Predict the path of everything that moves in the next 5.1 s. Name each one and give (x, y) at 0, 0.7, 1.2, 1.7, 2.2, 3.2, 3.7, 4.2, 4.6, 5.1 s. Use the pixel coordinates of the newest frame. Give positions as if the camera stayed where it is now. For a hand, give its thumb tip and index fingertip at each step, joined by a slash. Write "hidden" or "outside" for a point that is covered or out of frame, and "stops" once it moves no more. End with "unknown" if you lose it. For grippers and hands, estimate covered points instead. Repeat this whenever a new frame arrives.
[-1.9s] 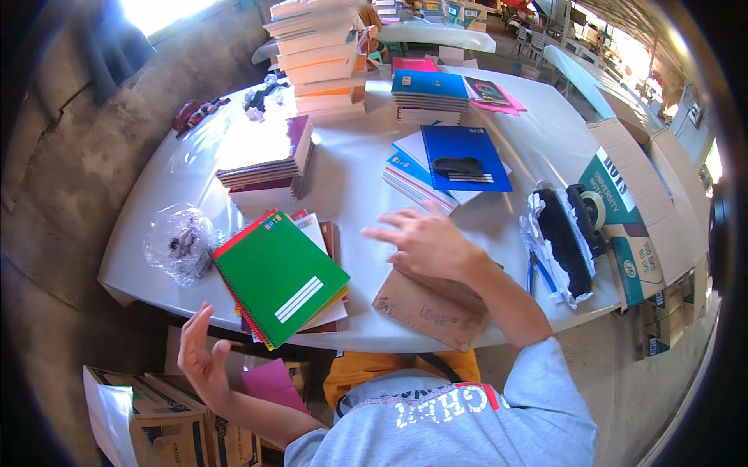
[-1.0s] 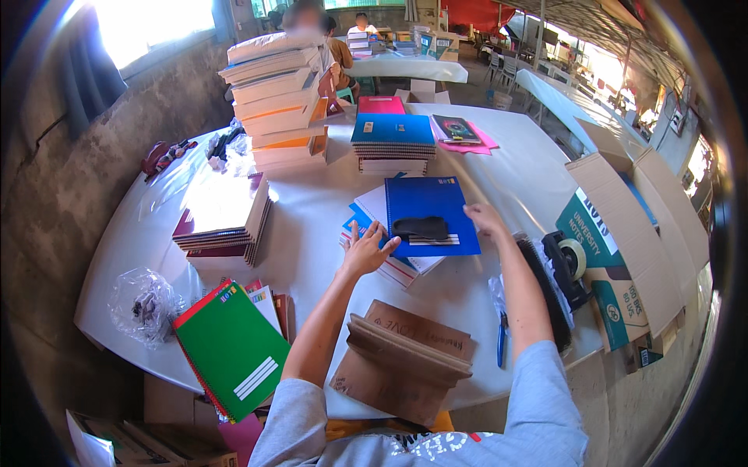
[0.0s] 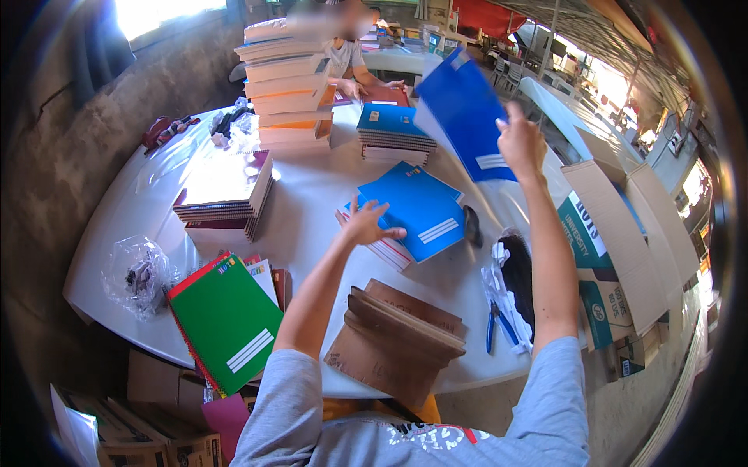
dark blue notebook: (470, 114) (376, 290) (404, 347) (428, 296) (397, 233) (411, 306) (399, 297) stops
left hand: (405, 236)/(387, 204) (271, 290)/(253, 258) (356, 340)/(343, 309) (351, 317)/(334, 286) (349, 277)/(334, 257) (373, 305)/(355, 282) (488, 332)/(468, 318) (489, 336)/(471, 318) (491, 342)/(468, 319) (489, 345)/(463, 313)
right hand: (502, 123)/(508, 111) (478, 350)/(520, 297) (445, 379)/(472, 352) (483, 344)/(511, 319) (460, 273)/(476, 262) (516, 275)/(528, 262) (545, 264)/(545, 254) (514, 334)/(510, 317) (508, 331)/(498, 319) (507, 343)/(505, 310)

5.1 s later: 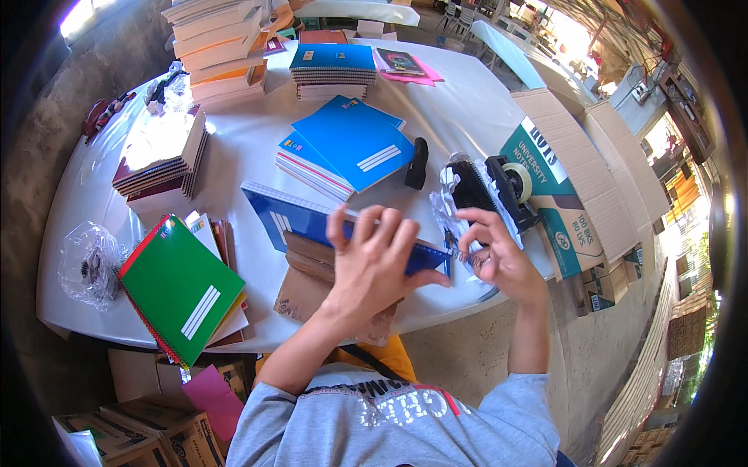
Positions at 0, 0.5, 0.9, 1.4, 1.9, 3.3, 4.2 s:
dark blue notebook: (333, 232) (330, 237) (317, 236) (329, 237) (332, 244) (339, 241) (348, 238)
black rubber pad: (417, 163) (417, 163) (427, 176) (493, 229) (448, 264) (402, 228) (375, 218)
black spiral binding coil: (485, 263) (480, 274) (460, 282) (473, 287) (469, 310) (466, 292) (424, 246)
left hand: (443, 271)/(407, 237) (421, 273)/(385, 247) (425, 283)/(385, 255) (418, 277)/(386, 248) (413, 282)/(376, 251) (395, 260)/(366, 201) (365, 241)/(316, 215)
right hand: (462, 266)/(455, 229) (455, 228)/(428, 216) (434, 164)/(407, 145) (500, 211)/(478, 226) (481, 280)/(424, 232) (432, 248)/(407, 231) (400, 228)/(380, 215)

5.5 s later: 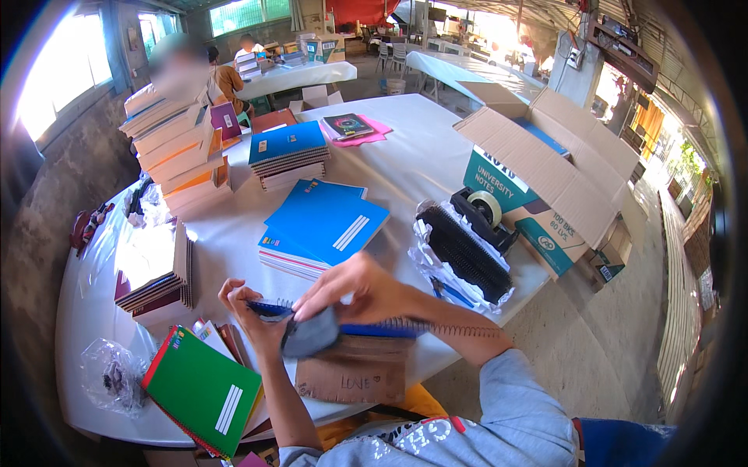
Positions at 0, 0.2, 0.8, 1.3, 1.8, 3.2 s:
dark blue notebook: (345, 327) (342, 334) (335, 326) (334, 330) (329, 333) (314, 338)
black rubber pad: (311, 333) (305, 337) (322, 304) (312, 318) (275, 340) (328, 225)
black spiral binding coil: (386, 323) (382, 336) (379, 328) (368, 333) (368, 333) (321, 366)
left hand: (312, 308)/(252, 293) (297, 319)/(248, 304) (310, 325)/(258, 301) (303, 322)/(249, 301) (300, 327)/(240, 302) (174, 328)/(175, 252)
right hand: (331, 298)/(307, 293) (325, 315)/(297, 316) (348, 317)/(321, 303) (316, 309)/(297, 310) (295, 309)/(275, 307) (310, 282)/(288, 273)

